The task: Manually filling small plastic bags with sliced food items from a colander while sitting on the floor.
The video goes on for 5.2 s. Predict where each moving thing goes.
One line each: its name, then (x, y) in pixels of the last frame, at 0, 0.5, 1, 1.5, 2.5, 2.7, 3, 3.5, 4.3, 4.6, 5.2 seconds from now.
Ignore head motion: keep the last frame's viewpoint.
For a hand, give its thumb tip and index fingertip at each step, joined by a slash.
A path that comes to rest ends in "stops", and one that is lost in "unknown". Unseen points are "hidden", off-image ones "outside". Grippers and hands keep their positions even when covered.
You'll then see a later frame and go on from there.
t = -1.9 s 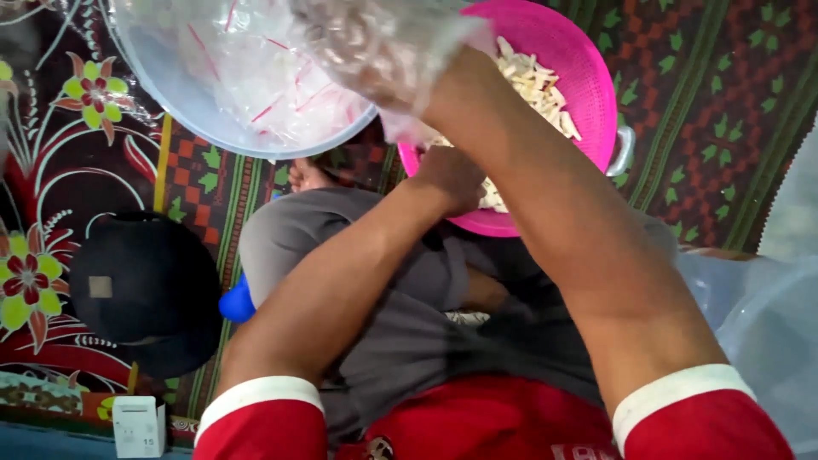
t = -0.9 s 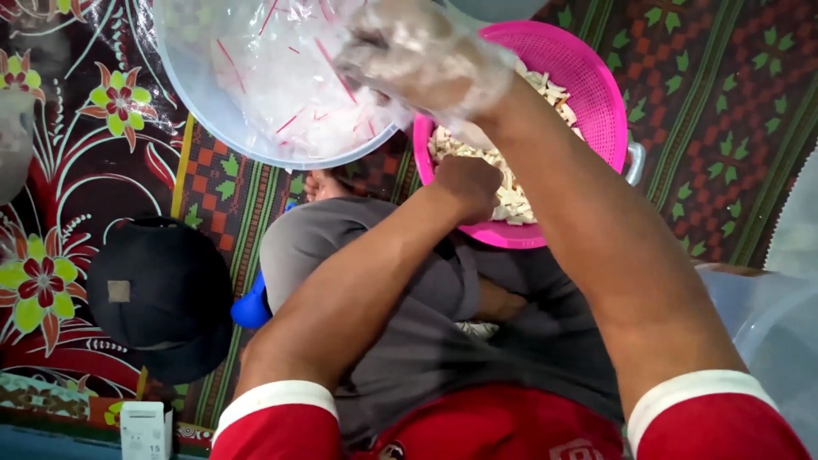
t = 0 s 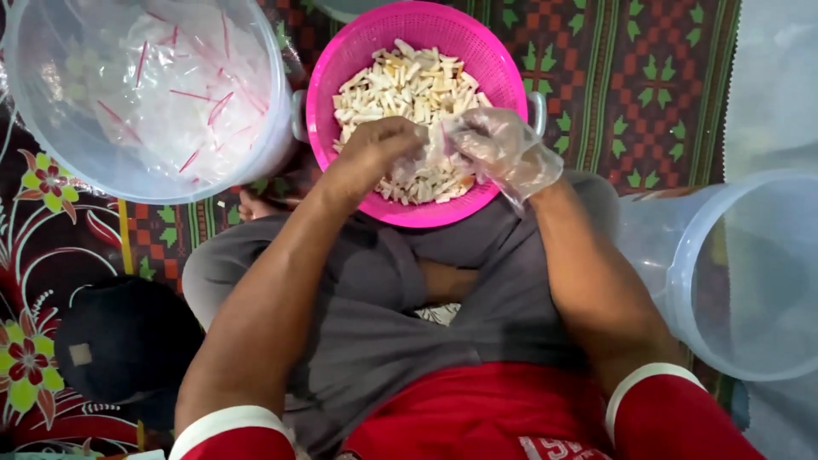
small clear zip bag with red seal: (428, 148) (434, 112) (434, 126) (428, 125) (435, 138) (433, 139) (429, 134) (432, 137) (429, 127) (430, 133) (418, 125)
left hand: (418, 136)/(420, 141) (424, 129)/(427, 131) (426, 134)/(430, 137) (425, 139)/(420, 133) (421, 132)/(418, 134) (417, 133)/(415, 135) (411, 135)/(412, 131) (412, 139)/(413, 137) (436, 150)/(423, 138) (423, 152)/(422, 144) (410, 145)/(405, 147)
right hand: (457, 139)/(453, 146) (438, 151)/(438, 120) (439, 146)/(433, 142) (441, 138)/(435, 123) (450, 140)/(445, 152) (451, 139)/(447, 147) (451, 124)/(447, 147) (449, 138)/(441, 150) (443, 140)/(435, 144) stops

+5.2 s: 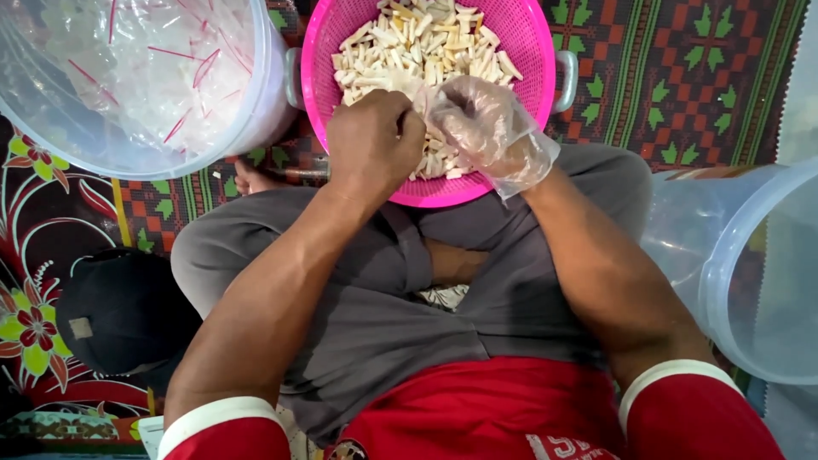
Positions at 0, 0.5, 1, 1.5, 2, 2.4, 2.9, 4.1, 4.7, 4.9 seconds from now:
small clear zip bag with red seal: (417, 95) (416, 92) (422, 96) (431, 122) (427, 125) (426, 126) (410, 113) (399, 117) stops
left hand: (408, 118)/(403, 120) (415, 117)/(408, 124) (416, 123)/(414, 122) (428, 157)/(426, 76) (443, 160)/(424, 81) (432, 141)/(424, 112) (431, 127)/(413, 105) (413, 129)/(399, 116) (406, 132)/(398, 118) (406, 132)/(399, 119)
right hand: (445, 114)/(438, 116) (449, 120)/(435, 119) (452, 117)/(438, 95) (446, 123)/(430, 113) (441, 130)/(431, 131) (442, 125)/(428, 127) (488, 65)/(487, 81) (427, 94)/(441, 104) (436, 121)/(446, 127) (445, 99)/(451, 105)

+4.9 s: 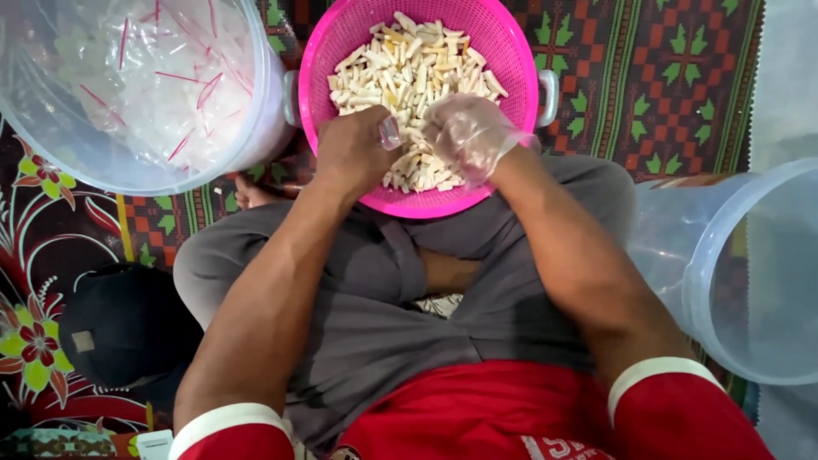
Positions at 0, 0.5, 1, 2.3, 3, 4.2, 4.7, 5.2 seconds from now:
small clear zip bag with red seal: (389, 133) (397, 138) (403, 140) (394, 128) (391, 129) (398, 133) (390, 114) (381, 111)
first pinch of pale food sticks: hidden (420, 127) (405, 139) (395, 130) (391, 130) hidden (393, 118) (383, 116)
left hand: (398, 148)/(392, 136) (405, 156)/(392, 139) (413, 162)/(399, 140) (418, 153)/(414, 127) (416, 150)/(410, 128) (411, 159)/(412, 130) (417, 124)/(401, 121) (412, 119)/(390, 117)
right hand: (435, 116)/(441, 122) (425, 135)/(429, 142) (426, 152)/(410, 142) (424, 136)/(397, 112) (398, 146)/(394, 124) (405, 139)/(406, 121) (429, 120)/(430, 131) (417, 122)/(406, 124)

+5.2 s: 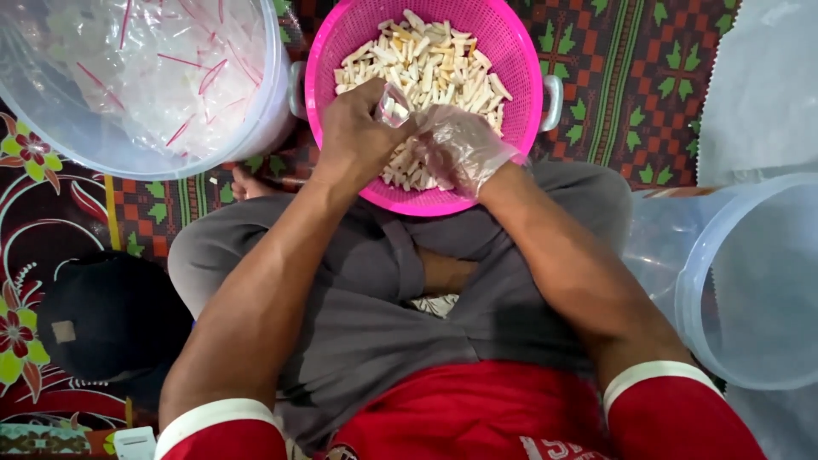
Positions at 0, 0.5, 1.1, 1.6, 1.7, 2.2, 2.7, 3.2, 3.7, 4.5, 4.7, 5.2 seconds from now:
small clear zip bag with red seal: (392, 109) (392, 109) (405, 122) (404, 125) (403, 125) (404, 122) (403, 123) (386, 100) (390, 103) (393, 107) (392, 107) (397, 112)
second pinch of pale food sticks: hidden hidden (425, 110) (406, 122) (405, 122) (405, 123) (396, 114) (385, 104) (390, 110) (392, 114) (391, 115) hidden
left hand: (424, 118)/(401, 115) (411, 123)/(400, 107) (416, 141)/(403, 125) (423, 141)/(400, 132) (421, 142)/(402, 130) (419, 140)/(409, 128) (423, 146)/(416, 125) (418, 114)/(408, 114) (421, 122)/(413, 118) (423, 124)/(415, 121) (422, 125)/(414, 122) (422, 132)/(414, 124)
right hand: (425, 122)/(415, 123) (452, 130)/(430, 112) (445, 112)/(429, 97) (416, 125)/(412, 118) (427, 125)/(418, 110) (435, 115)/(413, 104) (447, 115)/(415, 98) (458, 101)/(445, 105) (439, 114)/(432, 109) (440, 114)/(428, 118) (438, 114)/(424, 120) (449, 113)/(442, 111)

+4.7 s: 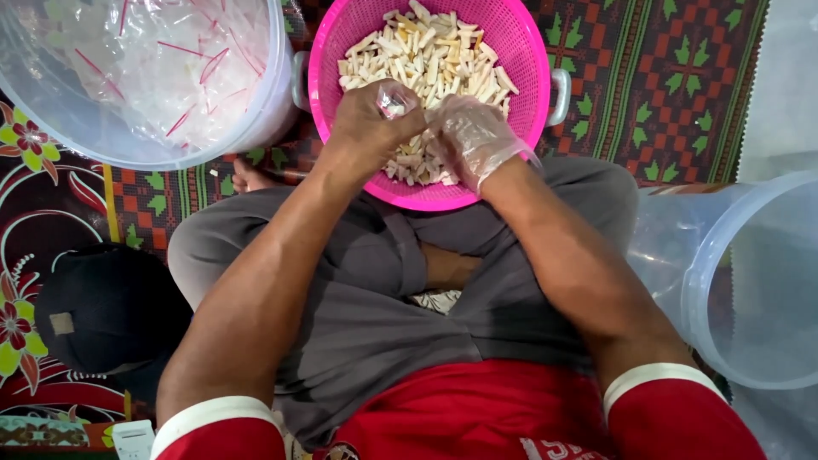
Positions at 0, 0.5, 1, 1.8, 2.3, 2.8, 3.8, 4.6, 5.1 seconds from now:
small clear zip bag with red seal: (396, 101) (401, 106) (399, 107) (412, 121) (411, 121) (415, 123) (415, 131) stops
third pinch of pale food sticks: hidden hidden hidden (461, 74) (422, 105) (423, 112) hidden hidden (418, 131)
left hand: (427, 119)/(418, 116) (427, 126)/(418, 118) (423, 129)/(413, 125) (430, 145)/(419, 138) (432, 147)/(430, 129) (432, 147)/(430, 130) (437, 160)/(428, 139) (440, 168)/(433, 141) (442, 159)/(438, 138)
right hand: (443, 108)/(429, 114) (454, 107)/(447, 105) (458, 134)/(460, 140) (460, 84)/(452, 75) (427, 113)/(420, 96) (437, 121)/(419, 105) (428, 122)/(419, 134) (436, 138)/(398, 115) (452, 128)/(435, 116)

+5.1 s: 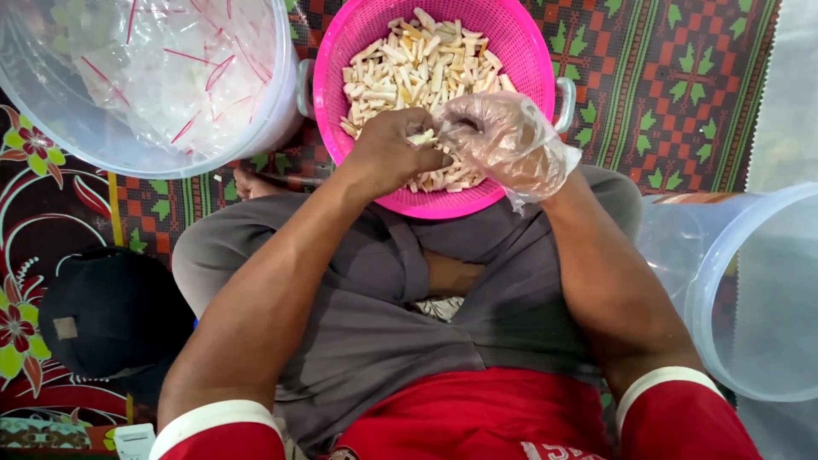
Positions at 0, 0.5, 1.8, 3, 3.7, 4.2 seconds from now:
small clear zip bag with red seal: (421, 135) (423, 134) (423, 134) (415, 151) (407, 147) (409, 145)
left hand: (445, 164)/(441, 143) (447, 166)/(446, 108) (447, 166)/(449, 113) (434, 103)/(452, 79) (399, 75)/(446, 79) (403, 76)/(456, 87)
right hand: (456, 134)/(439, 123) (451, 137)/(436, 134) (452, 155)/(428, 141) (432, 141)/(426, 101) (441, 148)/(431, 90) (421, 128)/(405, 99)

